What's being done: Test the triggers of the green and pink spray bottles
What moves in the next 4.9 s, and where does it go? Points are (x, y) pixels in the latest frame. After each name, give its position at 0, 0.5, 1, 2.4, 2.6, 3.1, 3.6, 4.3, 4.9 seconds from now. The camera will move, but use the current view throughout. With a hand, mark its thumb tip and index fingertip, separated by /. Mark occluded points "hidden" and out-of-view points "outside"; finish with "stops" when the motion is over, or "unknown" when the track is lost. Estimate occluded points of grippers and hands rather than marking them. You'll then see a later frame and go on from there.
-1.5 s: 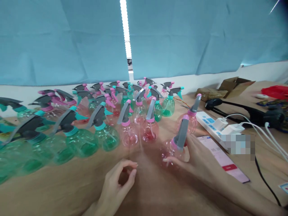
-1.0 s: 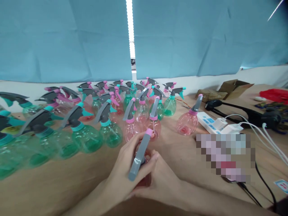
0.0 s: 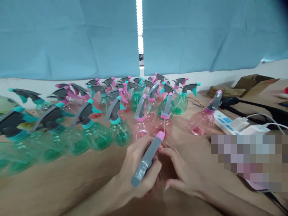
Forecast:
left hand: (155, 159)/(162, 156) (158, 151)/(161, 150) (158, 152)/(161, 150) (156, 154)/(162, 149) (155, 157)/(164, 149) (155, 156)/(163, 153) (155, 153)/(162, 144) (158, 151)/(163, 141) (158, 151)/(164, 141)
right hand: (166, 190)/(159, 152) (163, 206)/(152, 157) (161, 203)/(152, 160) (161, 201)/(154, 151) (161, 200)/(155, 151) (163, 200)/(156, 151) (162, 198)/(156, 153) (161, 194)/(154, 160) (161, 193)/(153, 159)

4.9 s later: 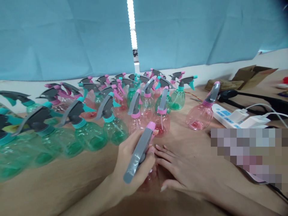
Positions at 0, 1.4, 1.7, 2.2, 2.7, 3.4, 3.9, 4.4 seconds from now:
pink spray bottle with grey head: (143, 161) (142, 162) (141, 155) (141, 152) (143, 150) (142, 151) (139, 152) (139, 152)
left hand: (153, 149)/(159, 137) (147, 151)/(156, 150) (146, 147)/(155, 140) (146, 145)/(156, 136) (148, 144)/(152, 139) (147, 145)/(149, 144) (144, 146)/(149, 144) unknown
right hand: (159, 193)/(151, 157) (160, 194)/(152, 158) (161, 195)/(152, 158) (162, 195)/(153, 158) (161, 191)/(154, 155) (163, 186)/(157, 154) (162, 183)/(158, 152) (161, 182)/(157, 153)

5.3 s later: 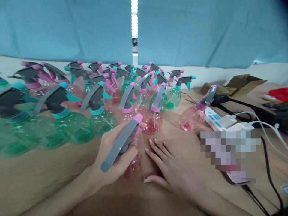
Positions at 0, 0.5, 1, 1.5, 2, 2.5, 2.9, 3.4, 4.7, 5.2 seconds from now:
pink spray bottle with grey head: (127, 150) (127, 151) (134, 153) (141, 154) (190, 149) (186, 120) (177, 113) stops
pink spray bottle with grey head: (197, 112) (197, 112) (197, 112) (197, 112) (197, 112) (197, 112) (197, 112) (197, 112) (215, 125) (163, 152)
left hand: (135, 144)/(144, 133) (132, 144)/(135, 143) unknown
right hand: (146, 180)/(146, 150) (146, 175)/(146, 151) (144, 184)/(147, 150) (141, 203)/(145, 153) (178, 168)/(178, 143) (181, 129)/(186, 119) (177, 121)/(178, 110) (173, 119)/(177, 107) (205, 134)/(212, 123) (155, 176)/(160, 154)

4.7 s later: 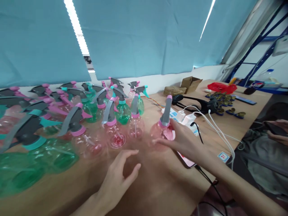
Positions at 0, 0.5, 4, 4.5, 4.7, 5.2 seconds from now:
pink spray bottle with grey head: (163, 128) (114, 172) (35, 212) (33, 212) (32, 211) (29, 211)
left hand: (135, 165)/(137, 155) (123, 174)/(116, 146) (46, 199)/(44, 204) unknown
right hand: (155, 138)/(161, 126) (108, 201)/(115, 173) (103, 208)/(103, 177) (104, 209)/(103, 178) (103, 209)/(103, 178) (102, 211)/(104, 178)

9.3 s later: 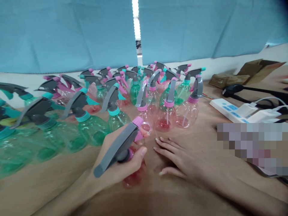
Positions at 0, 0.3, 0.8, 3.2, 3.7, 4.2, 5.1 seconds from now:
pink spray bottle with grey head: (126, 155) (126, 156) (127, 153) (134, 157) (192, 165) (237, 137) (214, 100)
left hand: (143, 145)/(141, 144) (143, 142)/(143, 142) (143, 142)/(141, 144) (144, 142)/(145, 135) (202, 154)/(196, 131) (208, 172)/(207, 142) (191, 168)/(195, 152)
right hand: (160, 174)/(154, 148) (161, 174)/(154, 149) (161, 173)/(153, 148) (158, 183)/(153, 144) (175, 203)/(170, 161) (225, 158)/(220, 130) (207, 112)/(207, 98)

